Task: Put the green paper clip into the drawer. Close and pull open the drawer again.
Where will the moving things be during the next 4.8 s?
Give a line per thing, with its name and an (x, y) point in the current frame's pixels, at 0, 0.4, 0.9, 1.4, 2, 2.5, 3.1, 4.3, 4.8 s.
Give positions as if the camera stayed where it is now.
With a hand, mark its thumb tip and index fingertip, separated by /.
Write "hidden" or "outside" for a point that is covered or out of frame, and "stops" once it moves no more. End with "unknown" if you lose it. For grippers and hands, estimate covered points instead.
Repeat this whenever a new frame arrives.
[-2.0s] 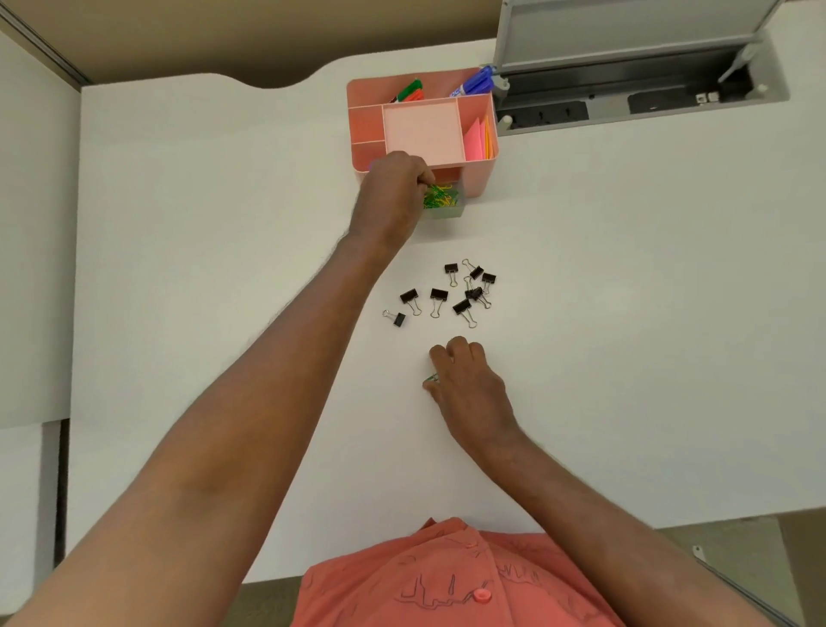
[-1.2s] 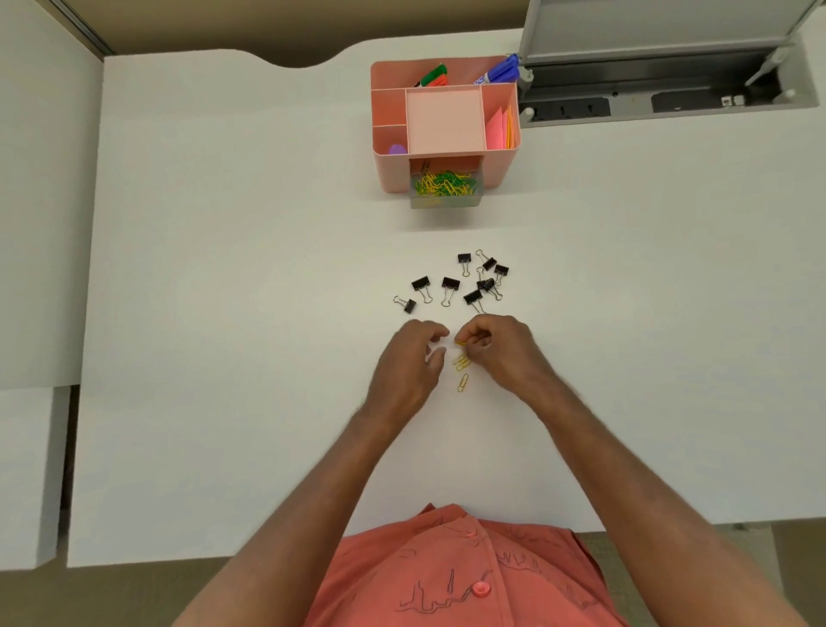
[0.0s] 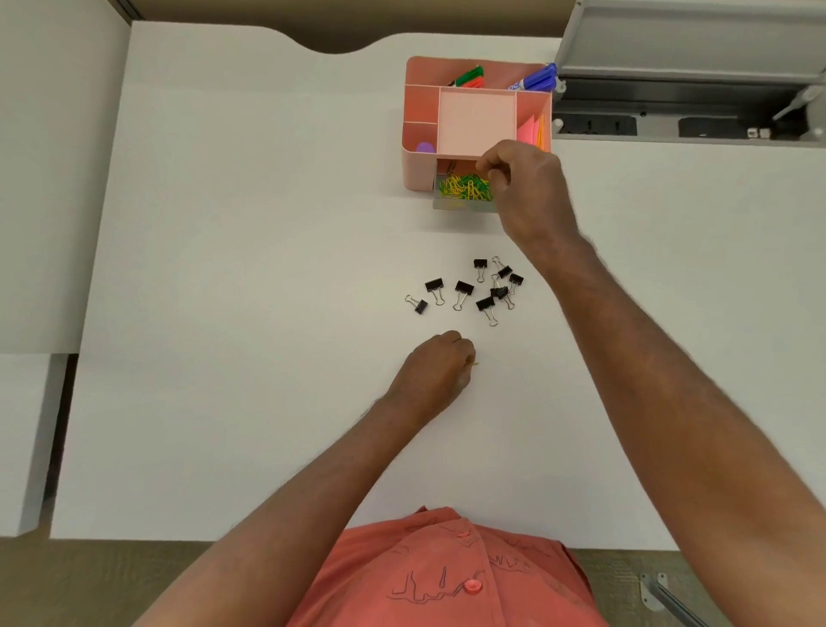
yellow paper clip: (474, 363) (448, 323) hidden hidden hidden hidden hidden hidden hidden
clear drawer of paper clips: (465, 191) (465, 191) (465, 191) (465, 191) (465, 191) (470, 180) (471, 170) stops
left hand: (461, 361)/(463, 366) (439, 324)/(447, 322) (461, 179)/(472, 172) (453, 174)/(461, 168) (415, 140)/(398, 138) (414, 145)/(406, 130) (415, 142)/(403, 130) (422, 220)/(401, 200) (432, 319)/(438, 285)
right hand: (502, 174)/(482, 170) (483, 348)/(476, 332) (476, 398)/(477, 383) (474, 354)/(472, 346) (498, 172)/(492, 163) (494, 191)/(477, 190) (471, 216)/(475, 173) (520, 274)/(533, 242) (484, 314)/(493, 272)

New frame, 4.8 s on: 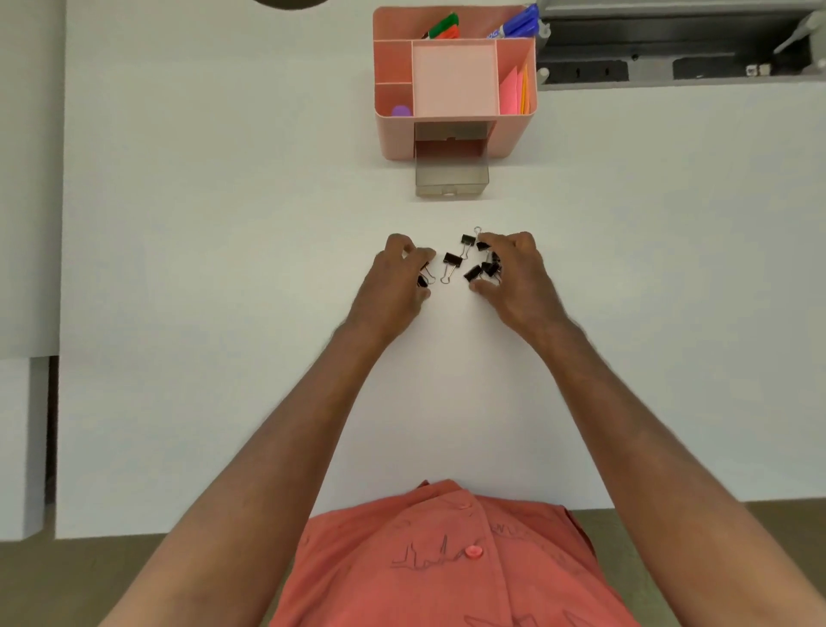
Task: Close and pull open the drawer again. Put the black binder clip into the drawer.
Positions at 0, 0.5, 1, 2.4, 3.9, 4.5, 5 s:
pair of black binder clips: (423, 277) (425, 282) (419, 271) (459, 165) hidden hidden hidden
black binder clip: (503, 259) (499, 273) (495, 191) hidden (470, 164) hidden hidden
pair of black binder clips: (460, 253) (460, 253) (460, 253) (460, 253) (462, 270) (442, 258) (412, 230)
bunch of black binder clips: (485, 266) (477, 277) (477, 277) (480, 277) (484, 273) (492, 166) (459, 157)
left hand: (422, 293)/(426, 257) (411, 291)/(420, 274) (400, 280)/(420, 274) (442, 170)/(457, 168) (456, 273)/(460, 270) (446, 264)/(446, 259) (418, 236)/(419, 231)
right hand: (475, 284)/(483, 240) (496, 283)/(484, 275) (495, 191)/(477, 182) (495, 278)/(485, 266) (490, 288)/(482, 267) (481, 173)/(470, 166) (465, 166)/(444, 149)

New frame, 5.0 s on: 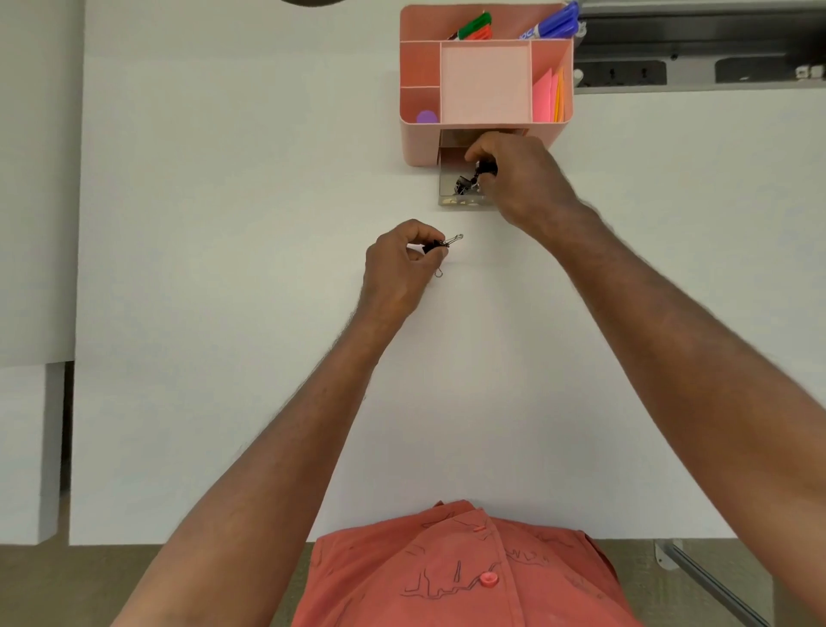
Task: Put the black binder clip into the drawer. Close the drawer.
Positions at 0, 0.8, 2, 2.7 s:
clear plastic drawer: (467, 186) (467, 186) (477, 155) (477, 154)
pair of black binder clips: (435, 246) (484, 181) hidden hidden
bunch of black binder clips: (485, 167) (499, 179) hidden hidden
left hand: (440, 251)/(441, 245) (468, 172)/(477, 166) (415, 118)/(400, 97) (413, 130)/(378, 114)
right hand: (492, 177)/(470, 158) (531, 245)/(519, 234) (506, 154)/(484, 159) (514, 181)/(500, 171)

